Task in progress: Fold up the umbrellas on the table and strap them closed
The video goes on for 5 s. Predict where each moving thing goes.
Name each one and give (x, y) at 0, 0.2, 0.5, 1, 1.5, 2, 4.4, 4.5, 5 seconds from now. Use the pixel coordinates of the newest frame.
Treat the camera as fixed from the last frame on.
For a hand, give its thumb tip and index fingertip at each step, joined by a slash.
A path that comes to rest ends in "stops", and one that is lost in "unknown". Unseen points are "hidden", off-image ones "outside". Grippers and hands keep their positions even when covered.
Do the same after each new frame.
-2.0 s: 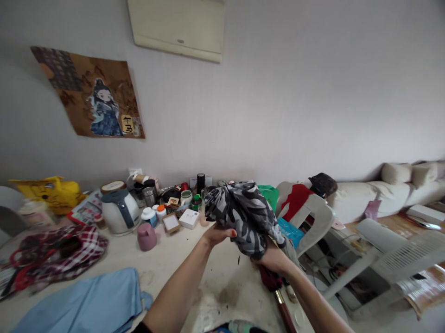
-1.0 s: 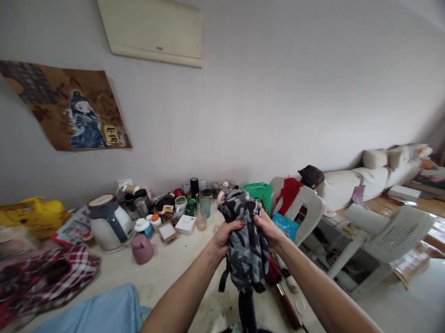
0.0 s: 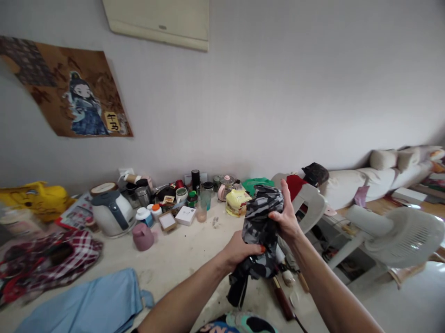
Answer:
grey camouflage umbrella: (259, 236) (262, 237) (262, 234) (261, 240) (256, 232) (253, 230) (244, 239) (244, 240) (259, 236)
right hand: (268, 210)/(276, 182) (261, 206)/(287, 182) (263, 206)/(286, 186) (278, 200)/(285, 188) (260, 198)/(268, 194) (252, 201)/(257, 192) (245, 232)/(238, 218) (244, 230)/(242, 215) (255, 219)/(260, 212)

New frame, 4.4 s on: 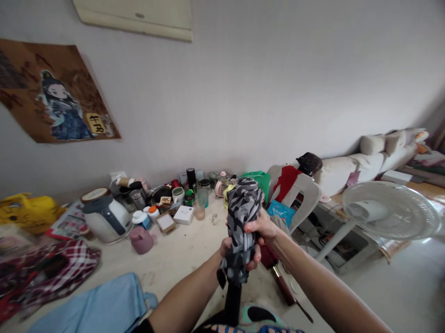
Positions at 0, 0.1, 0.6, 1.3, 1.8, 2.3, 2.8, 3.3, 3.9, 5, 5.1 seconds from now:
grey camouflage umbrella: (242, 235) (243, 235) (257, 230) (257, 222) (259, 236) (264, 235) (250, 235) (245, 231) (238, 225) (243, 222) (236, 227)
right hand: (242, 228)/(235, 214) (241, 226)/(239, 211) (252, 213)/(257, 206) (258, 209)/(262, 204) (256, 227)/(258, 220) unknown

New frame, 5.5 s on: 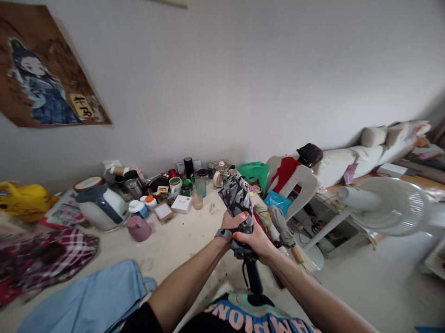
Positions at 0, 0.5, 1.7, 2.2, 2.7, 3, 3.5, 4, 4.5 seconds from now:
grey camouflage umbrella: (240, 216) (241, 224) (231, 214) (235, 221) (224, 221) (221, 221) (244, 228) (239, 228) (237, 207)
left hand: (248, 213)/(246, 207) (252, 219)/(247, 214) (240, 216)/(236, 214) (247, 224)/(244, 218) (227, 214)/(233, 215) (220, 220)/(232, 218) (251, 235)/(246, 214) (238, 254)/(251, 248) (243, 235)/(238, 225)
right hand: (233, 235)/(239, 215) (236, 248)/(237, 231) (240, 248)/(238, 219) (255, 208)/(252, 215) (270, 211)/(262, 216) (272, 208)/(267, 215) (244, 215)/(235, 212) (246, 220)/(238, 221) (258, 225)/(260, 235)

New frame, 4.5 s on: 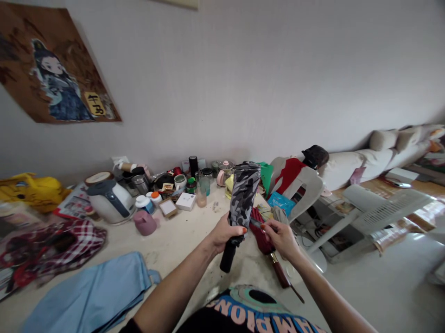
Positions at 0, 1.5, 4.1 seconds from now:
grey camouflage umbrella: (241, 205) (235, 202) (274, 220)
left hand: (247, 232)/(242, 222) (241, 224)/(236, 219) (257, 244)/(252, 239)
right hand: (262, 224)/(263, 233) (258, 221)/(261, 227) (285, 248)/(283, 236)

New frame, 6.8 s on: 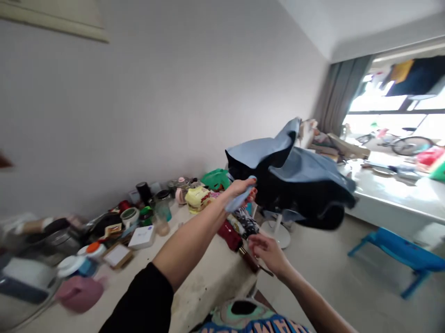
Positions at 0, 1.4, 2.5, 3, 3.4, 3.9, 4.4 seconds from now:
light blue umbrella with black lining: (289, 180) (276, 234) (209, 260) stops
left hand: (261, 187)/(259, 191) (247, 229)/(263, 210) (191, 243)/(194, 239) (204, 255)/(205, 231) (201, 255)/(204, 244) (191, 263)/(184, 238) (205, 260)/(203, 233)
right hand: (254, 250)/(248, 241) (276, 210)/(277, 208) (210, 244)/(207, 237) (212, 247)/(211, 225) (234, 228)/(231, 219) (232, 241)/(225, 228) (228, 250)/(213, 227)

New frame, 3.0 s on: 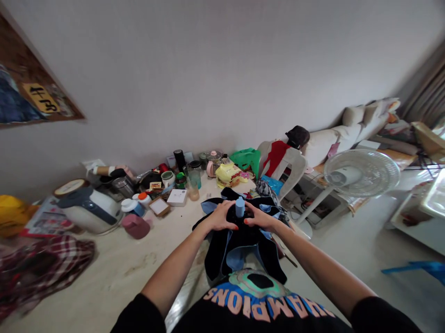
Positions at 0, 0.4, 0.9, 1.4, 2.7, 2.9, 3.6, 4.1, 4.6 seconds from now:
left hand: (234, 228)/(237, 207) (232, 228)/(235, 218) (222, 232)/(217, 208) (236, 233)/(235, 208) (237, 237)/(227, 196) (239, 232)/(231, 195) (245, 228)/(238, 202) (244, 223)/(238, 207) (246, 229)/(245, 206)
right hand: (244, 223)/(242, 202) (268, 211)/(265, 202) (264, 224)/(258, 209) (260, 231)/(246, 206) (242, 229)/(243, 192) (239, 227)/(241, 190) (234, 220)/(238, 194) (239, 225)/(244, 196) (233, 219)/(243, 195)

